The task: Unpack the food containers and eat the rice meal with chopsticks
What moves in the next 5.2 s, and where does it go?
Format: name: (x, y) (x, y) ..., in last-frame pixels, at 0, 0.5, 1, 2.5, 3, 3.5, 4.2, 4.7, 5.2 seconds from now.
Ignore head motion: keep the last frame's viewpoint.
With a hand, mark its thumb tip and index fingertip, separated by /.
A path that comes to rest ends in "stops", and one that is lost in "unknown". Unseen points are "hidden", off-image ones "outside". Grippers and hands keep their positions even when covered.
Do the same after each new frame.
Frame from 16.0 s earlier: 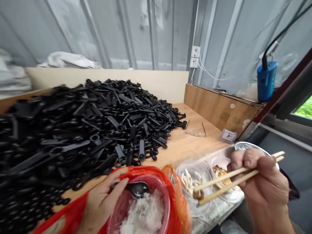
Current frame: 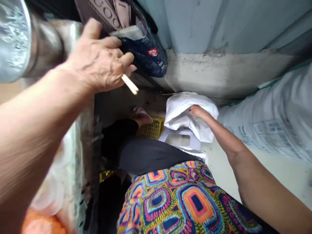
pair of wooden chopsticks: (126, 80) (155, 115) hidden (165, 109) (160, 107) (162, 108) (161, 108) (155, 102) (160, 97)
white woven sack: hidden (187, 127) (187, 127) (188, 103) (190, 103) (190, 103) (195, 103) (189, 92) (191, 90)
black ridged headband: hidden hidden (192, 117) (121, 24) stops
left hand: (143, 68)/(131, 67) (156, 110)/(156, 104) (151, 123)/(151, 120) (167, 110)/(167, 110) (165, 104)/(166, 107) (169, 105)/(170, 107) (167, 106)/(169, 106) (162, 97)/(166, 100) (167, 94)/(171, 96)

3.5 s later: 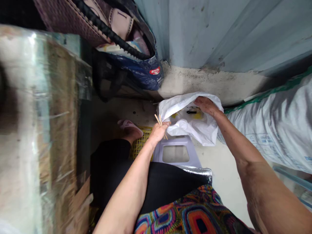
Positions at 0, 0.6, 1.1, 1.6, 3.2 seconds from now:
pair of wooden chopsticks: (161, 126) (160, 126) (153, 121) (159, 115) outside
white woven sack: (190, 118) (193, 117) (191, 110) (193, 109) (210, 172)
left hand: (169, 123)/(170, 124) (166, 124)/(169, 124) (161, 116)/(165, 117) (167, 112)/(170, 113) outside
right hand: (192, 102)/(193, 103) (177, 121)/(178, 118) unknown

